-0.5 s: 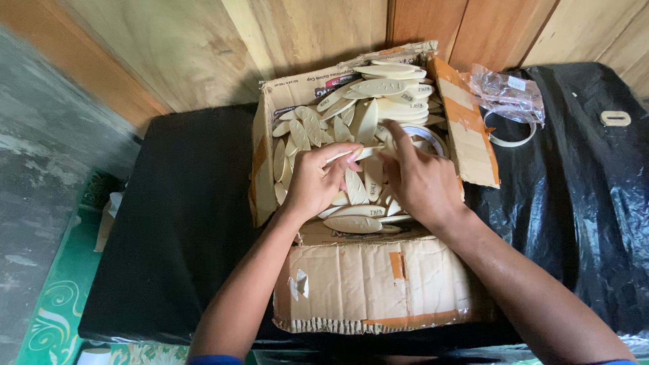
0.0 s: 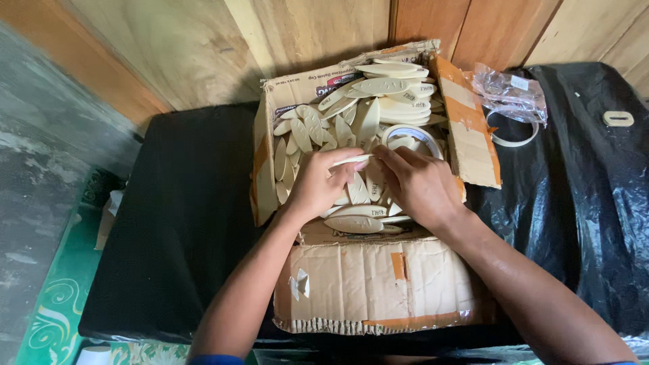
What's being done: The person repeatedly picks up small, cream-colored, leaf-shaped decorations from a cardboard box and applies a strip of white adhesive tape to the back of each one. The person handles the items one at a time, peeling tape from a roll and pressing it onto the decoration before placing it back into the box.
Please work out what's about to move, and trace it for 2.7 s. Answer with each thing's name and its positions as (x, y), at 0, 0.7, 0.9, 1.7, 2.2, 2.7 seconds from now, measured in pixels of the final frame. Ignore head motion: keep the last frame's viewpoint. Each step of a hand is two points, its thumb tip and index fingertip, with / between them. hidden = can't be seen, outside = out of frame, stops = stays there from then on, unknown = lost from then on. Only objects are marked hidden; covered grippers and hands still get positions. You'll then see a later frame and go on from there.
left hand: (355, 164)/(366, 156) (355, 164)/(371, 153) (341, 158)/(361, 144) (346, 156)/(362, 150) (354, 157)/(366, 153) (358, 155)/(367, 158)
right hand: (385, 161)/(374, 150) (383, 163)/(372, 150) (371, 168)/(364, 144) (384, 155)/(378, 152) stops

